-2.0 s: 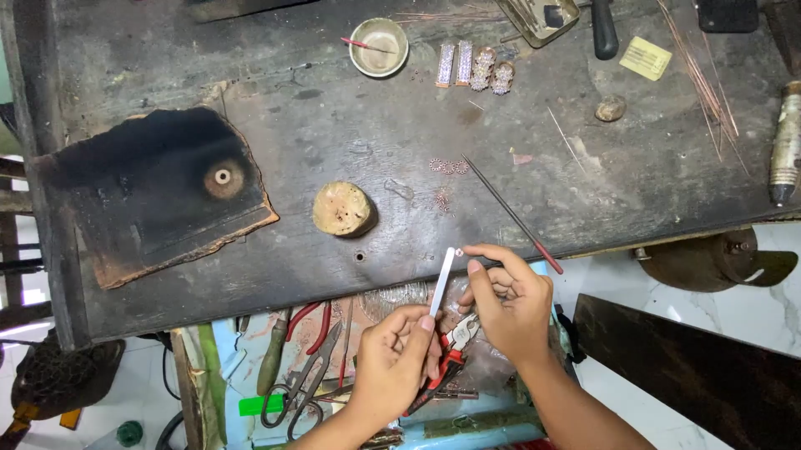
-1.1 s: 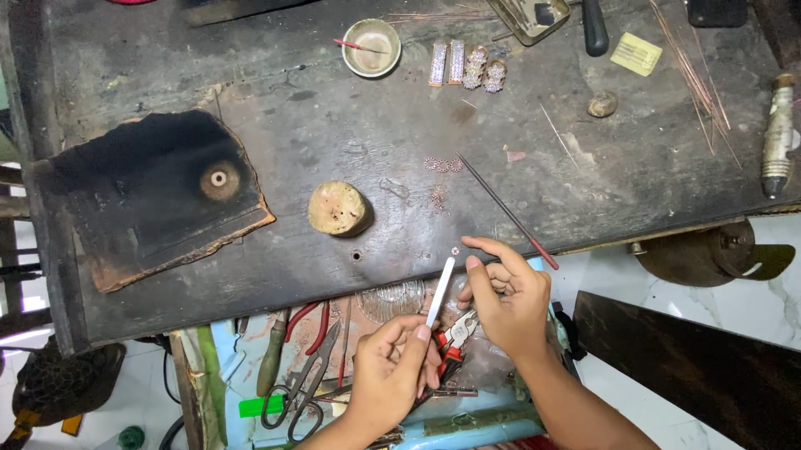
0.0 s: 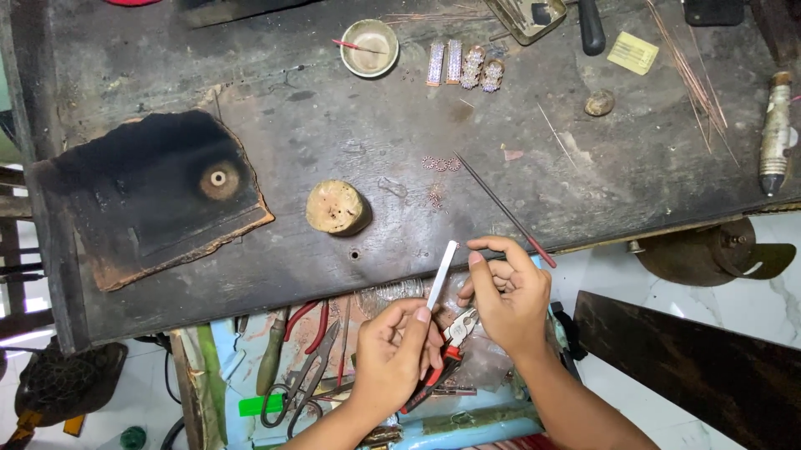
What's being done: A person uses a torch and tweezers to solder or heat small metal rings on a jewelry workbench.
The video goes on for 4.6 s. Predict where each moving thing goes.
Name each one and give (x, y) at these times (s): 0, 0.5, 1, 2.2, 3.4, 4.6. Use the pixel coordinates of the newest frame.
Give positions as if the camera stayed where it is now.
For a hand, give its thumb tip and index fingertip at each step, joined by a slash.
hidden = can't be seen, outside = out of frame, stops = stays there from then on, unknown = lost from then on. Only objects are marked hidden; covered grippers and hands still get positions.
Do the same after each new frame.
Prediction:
small metal cup: (369, 49) (369, 49) (369, 49) (369, 49) (369, 49) outside
flat metal file: (437, 288) (430, 298) (441, 287) (440, 286) (368, 390) (368, 390)
thin pick with red handle: (358, 48) (358, 48) (358, 48) (358, 48) (358, 48) outside
left hand: (427, 314)/(440, 317) (420, 321)/(432, 328) (428, 313)/(439, 316) (428, 311)/(439, 315) (270, 253)/(275, 231) outside
right hand: (475, 256)/(467, 250) (472, 258)/(458, 239) (474, 258)/(465, 246) (472, 258)/(464, 242) (449, 282)/(448, 245) (453, 269)/(467, 239)

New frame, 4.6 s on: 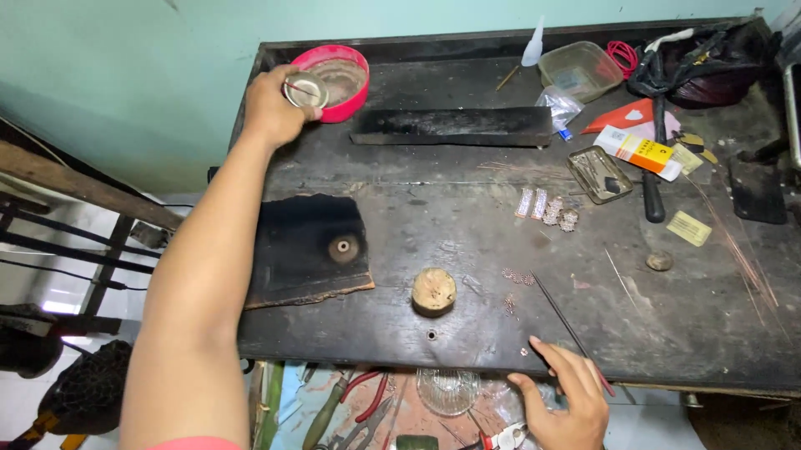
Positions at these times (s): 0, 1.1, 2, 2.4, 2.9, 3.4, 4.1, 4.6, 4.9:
small metal cup: (304, 93) (321, 86) (306, 91) (296, 109) (279, 196) (264, 278) (258, 304) (329, 363) (387, 426)
thin pick with red handle: (299, 89) hidden (303, 90) (291, 109) (273, 195) (256, 281) (248, 310) (312, 364) (375, 423)
left hand: (321, 114)/(296, 70) (327, 104)/(314, 61) (322, 105)/(298, 75) (312, 123)/(283, 97) (291, 212)/(264, 181) (281, 295)/(244, 268) (278, 320)/(239, 297) (348, 396)/(313, 344) outside/(382, 392)
right hand: (515, 368)/(532, 343) (516, 363)/(530, 340) (512, 369)/(532, 344) (515, 368)/(533, 345) (513, 372)/(533, 347) (519, 370)/(537, 345) (517, 371)/(540, 345) (415, 441)/(407, 366) (439, 449)/(434, 370)

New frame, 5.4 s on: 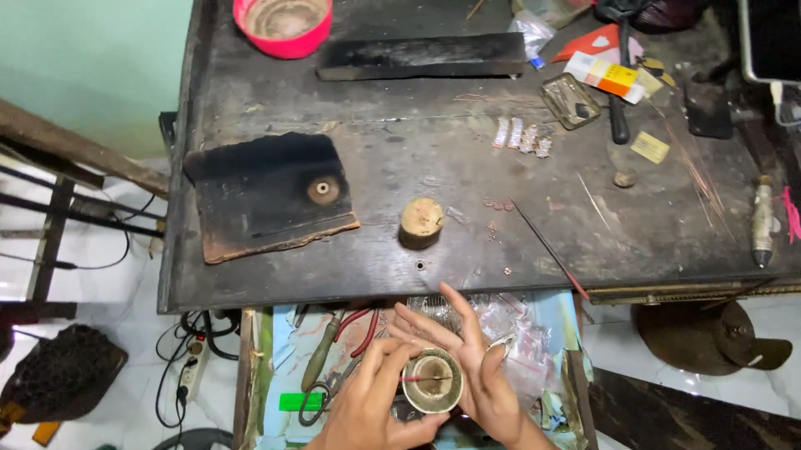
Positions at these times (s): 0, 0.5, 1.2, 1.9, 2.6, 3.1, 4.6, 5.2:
small metal cup: (432, 380) (384, 327) (378, 272) (381, 266) stops
thin pick with red handle: (424, 379) (400, 332) (370, 276) (371, 272) (366, 266) (334, 260) stops
red-handled wire cutters: (358, 326) (358, 326) (358, 326) (358, 326) (358, 326) (358, 326) (380, 355) (356, 311)
left hand: (444, 413)/(422, 349) (398, 357)/(374, 304) (390, 296)/(365, 253) (328, 271)/(318, 246) (350, 274)/(349, 269) (311, 266)/(317, 272) (391, 353)/(405, 348) (359, 308)/(360, 303)
right hand: (501, 349)/(441, 285) (562, 354)/(485, 289) (624, 355)/(638, 329) (609, 318)/(615, 313) (649, 348)/(668, 346) (477, 356)/(476, 335) (416, 363)/(440, 376) (395, 306)/(387, 305)

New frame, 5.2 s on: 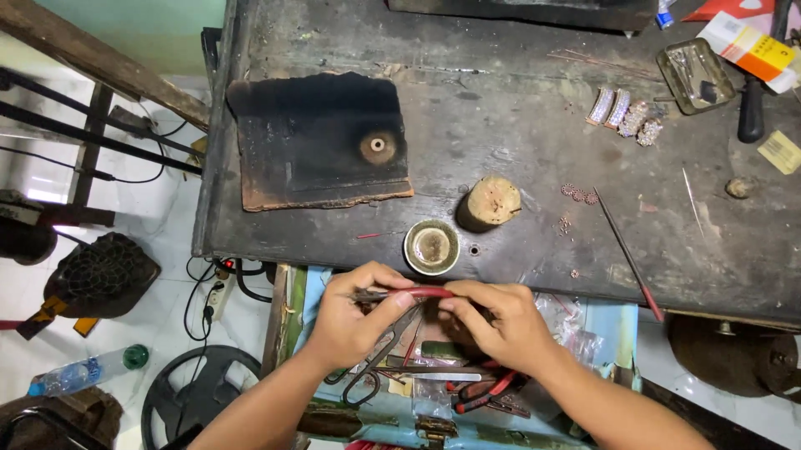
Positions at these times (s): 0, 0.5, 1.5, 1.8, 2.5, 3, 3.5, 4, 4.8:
red-handled wire cutters: (400, 294) (394, 255) (401, 270) (387, 268) stops
left hand: (408, 294)/(407, 287) (405, 249)/(408, 243) (411, 272)/(420, 260) (397, 263)/(403, 262) (402, 266)/(407, 263) (399, 261)/(404, 259) (399, 267)/(407, 263) (409, 266)/(416, 258) (405, 265)/(413, 259)
right hand: (446, 298)/(437, 294) (435, 273)/(461, 224) (432, 281)/(460, 228) stops

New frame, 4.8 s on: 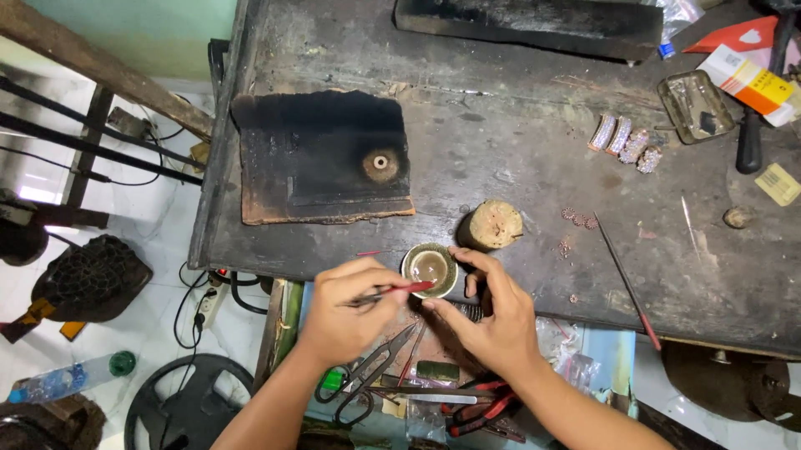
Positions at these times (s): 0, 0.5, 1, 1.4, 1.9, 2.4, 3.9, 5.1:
left hand: (402, 291)/(411, 285) (413, 294)/(419, 283) (405, 292)/(412, 285) (392, 278)/(397, 265) (397, 282)/(404, 271) (406, 284)/(414, 274) (400, 291)/(408, 287) (400, 290)/(407, 285)

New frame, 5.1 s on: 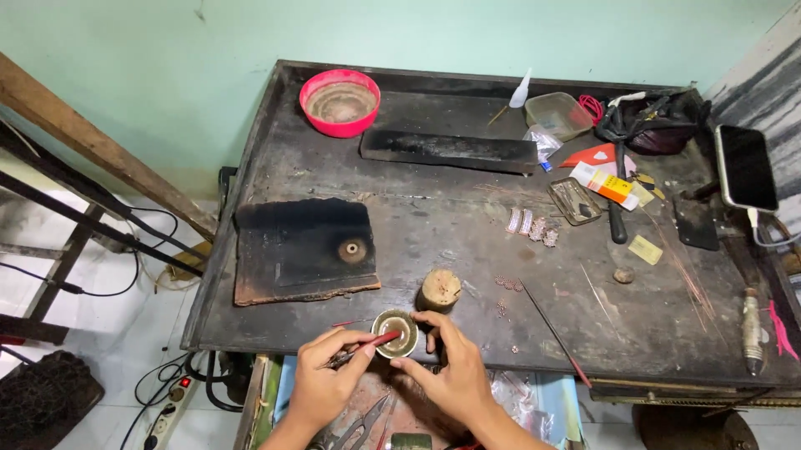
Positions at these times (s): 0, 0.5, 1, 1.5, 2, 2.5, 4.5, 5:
small metal cup: (394, 334) (395, 333) (397, 332) (403, 331) (406, 327) (406, 327) (398, 295) (396, 294)
red-handled wire cutters: (364, 347) (365, 346) (369, 347) (368, 346) (393, 417) (377, 449) stops
left hand: (372, 344)/(377, 341) (372, 347)/(378, 342) (372, 348)/(375, 343) (377, 341)/(377, 339) (388, 431)/(405, 424) (396, 371)/(379, 312) (418, 309)/(383, 276) (420, 309)/(384, 276)
right hand: (393, 363)/(414, 318) (394, 363)/(415, 318) (395, 363)/(418, 320) (405, 357)/(431, 317) (445, 378)/(460, 342) (533, 414)/(541, 399) unknown

